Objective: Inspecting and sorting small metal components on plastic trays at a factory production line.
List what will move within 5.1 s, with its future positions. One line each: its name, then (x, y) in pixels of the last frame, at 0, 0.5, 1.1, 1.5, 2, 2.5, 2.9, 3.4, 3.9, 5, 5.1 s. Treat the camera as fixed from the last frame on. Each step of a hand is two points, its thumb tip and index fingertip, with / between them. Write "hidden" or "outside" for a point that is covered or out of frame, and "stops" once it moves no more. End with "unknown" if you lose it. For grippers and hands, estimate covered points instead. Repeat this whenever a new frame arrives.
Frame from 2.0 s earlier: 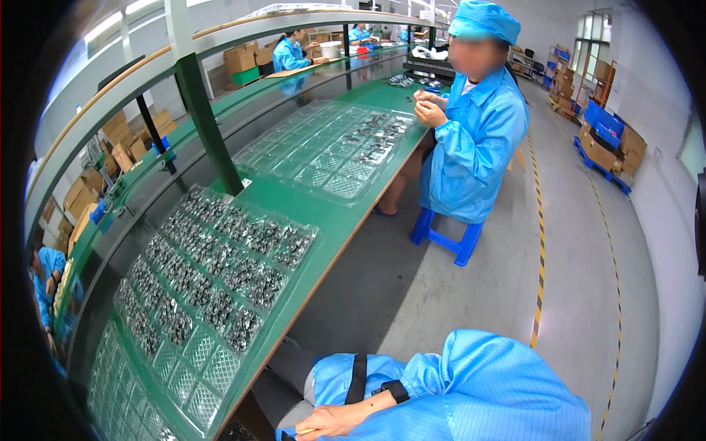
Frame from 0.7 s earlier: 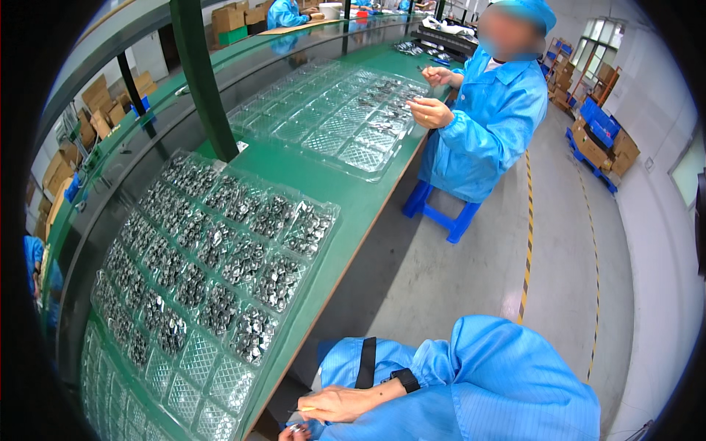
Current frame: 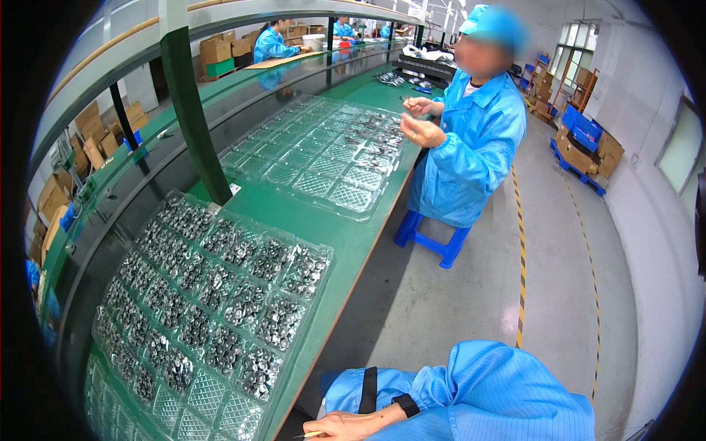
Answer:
small wooden-handled pick tool: (312, 434) (312, 433) (312, 433) (312, 434) (319, 432) (308, 437) (250, 411) (258, 412) stops
left hand: outside/(310, 440) outside outside outside outside/(309, 439) outside/(297, 436) (251, 421)/(243, 417) (260, 424)/(253, 418) (256, 423)/(251, 417) (258, 428)/(251, 420) (261, 427)/(254, 420)
right hand: outside/(320, 439) outside/(319, 440) outside/(319, 438) outside/(321, 438) outside/(325, 436) outside/(309, 437) (248, 418)/(254, 409) (252, 420)/(259, 411) (253, 418)/(255, 408) stops

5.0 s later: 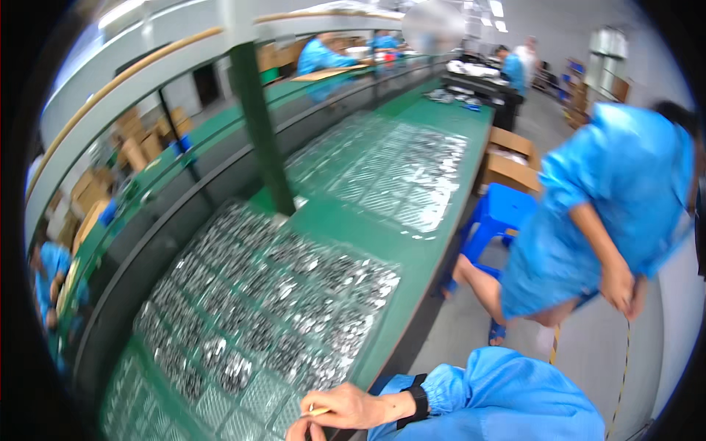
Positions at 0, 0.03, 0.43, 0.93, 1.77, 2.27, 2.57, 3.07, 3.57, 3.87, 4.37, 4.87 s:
small wooden-handled pick tool: (319, 411) (322, 409) (322, 408) (330, 355) (324, 359) (329, 334) (322, 349) (316, 367) (315, 364) (318, 369) (322, 361) (330, 358)
left hand: (315, 423)/(308, 416) (317, 423)/(311, 416) (316, 422)/(311, 414) (321, 408)/(315, 408) outside outside outside (330, 433)/(324, 438) (317, 421)/(326, 427) (317, 408)/(329, 412) outside (329, 422)/(330, 426)
right hand: (315, 416)/(310, 407) (316, 415)/(311, 406) (314, 416)/(306, 403) (325, 370)/(320, 369) (319, 370)/(312, 356) (330, 349)/(320, 337) (322, 361)/(312, 348) (317, 377)/(312, 366) (312, 373)/(312, 364) (313, 377)/(314, 368) (320, 371)/(312, 361) (324, 366)/(318, 358)

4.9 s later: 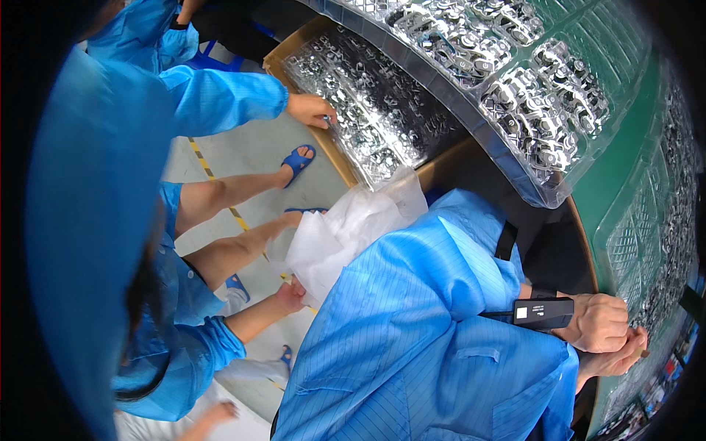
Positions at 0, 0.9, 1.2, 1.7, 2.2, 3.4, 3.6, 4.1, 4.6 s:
small wooden-handled pick tool: (643, 353) (621, 319) (617, 316) (618, 315) (619, 316) (629, 338) (627, 334) (618, 335) (608, 335)
left hand: (618, 335)/(614, 331) (599, 316)/(606, 310) (598, 314)/(608, 312) (597, 312)/(607, 307) (600, 318)/(608, 313) (607, 330)/(616, 322) (607, 327)/(617, 320) (651, 187)/(651, 172) (598, 321)/(611, 320)
right hand: (641, 340)/(642, 326) (621, 307)/(614, 299) (618, 304)/(610, 296) (618, 302)/(611, 293) (619, 304)/(617, 294) (631, 325)/(626, 314) (628, 322)/(623, 312) (616, 315)/(614, 311) (613, 317)/(612, 313)

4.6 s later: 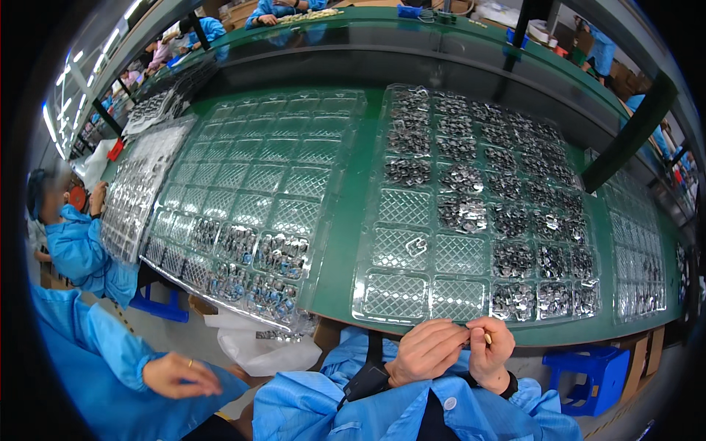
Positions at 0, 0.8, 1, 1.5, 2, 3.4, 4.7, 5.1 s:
small wooden-handled pick tool: (487, 337) (477, 331) (474, 326) (461, 328) (456, 329) (461, 335) (465, 334) (467, 331)
left hand: (460, 339)/(466, 330) (451, 334)/(455, 324) (449, 334)/(455, 324) (429, 339)/(436, 329) (428, 332)/(430, 326) (433, 337)/(436, 329) (435, 340)/(444, 332) (437, 338)/(445, 328)
right hand: (472, 325)/(474, 322) (458, 331)/(459, 319) (453, 331)/(455, 316) (442, 334)/(440, 316) (439, 334)/(438, 317) (444, 336)/(450, 321) (453, 338)/(457, 322) (454, 334)/(458, 318)

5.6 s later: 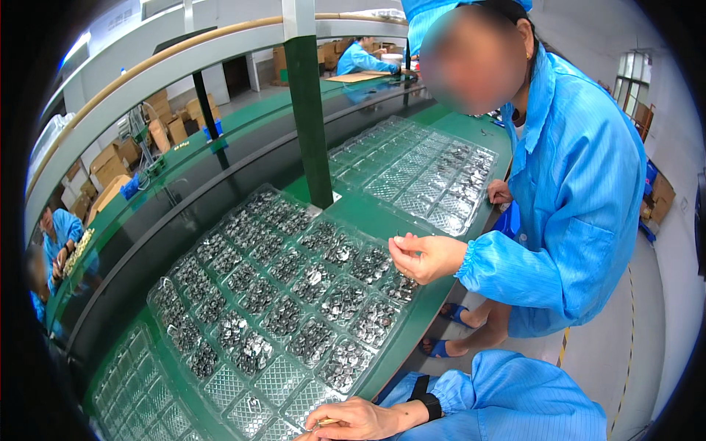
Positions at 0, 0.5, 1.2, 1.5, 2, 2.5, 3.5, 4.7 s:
small wooden-handled pick tool: (327, 421) (320, 425) (331, 423) (333, 422) (333, 425) (333, 426) (333, 426) (360, 411)
small shiny metal component: hidden hidden hidden hidden hidden hidden (329, 440) (343, 425)
left hand: outside/(319, 439) (322, 439)/(313, 432) (328, 436)/(320, 432) (330, 439)/(322, 434) outside/(322, 436) (331, 440)/(324, 435) (333, 440)/(324, 437) (351, 433)/(339, 426)
right hand: (321, 432)/(310, 425) (318, 434)/(306, 424) (325, 431)/(314, 421) (327, 432)/(314, 423) (326, 436)/(313, 426) (328, 436)/(315, 425) (329, 435)/(318, 427) (346, 421)/(340, 417)

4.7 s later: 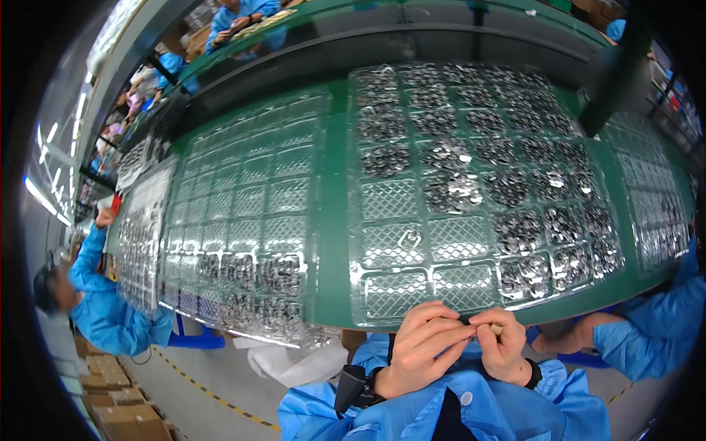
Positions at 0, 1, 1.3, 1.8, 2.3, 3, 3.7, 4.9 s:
small wooden-handled pick tool: (494, 329) (500, 291) (501, 283) (503, 262) (510, 272) (505, 287) (499, 302) (484, 312)
small shiny metal component: (469, 327) (348, 332) (319, 331) (196, 291) (206, 283) (271, 240) (288, 230) hidden
left hand: (464, 340)/(468, 327) (477, 404)/(472, 388) (325, 341)/(310, 333) (199, 294)/(194, 293) (209, 285)/(205, 284) (272, 243)/(265, 244) (283, 239)/(285, 224) (404, 245)/(404, 229)
right hand: (472, 326)/(473, 318) (458, 317)/(452, 318) (479, 291)/(470, 290) (492, 265)/(478, 272) (496, 274)/(485, 283) (485, 298)/(477, 304) (483, 299)/(477, 307) (466, 311)/(460, 311)

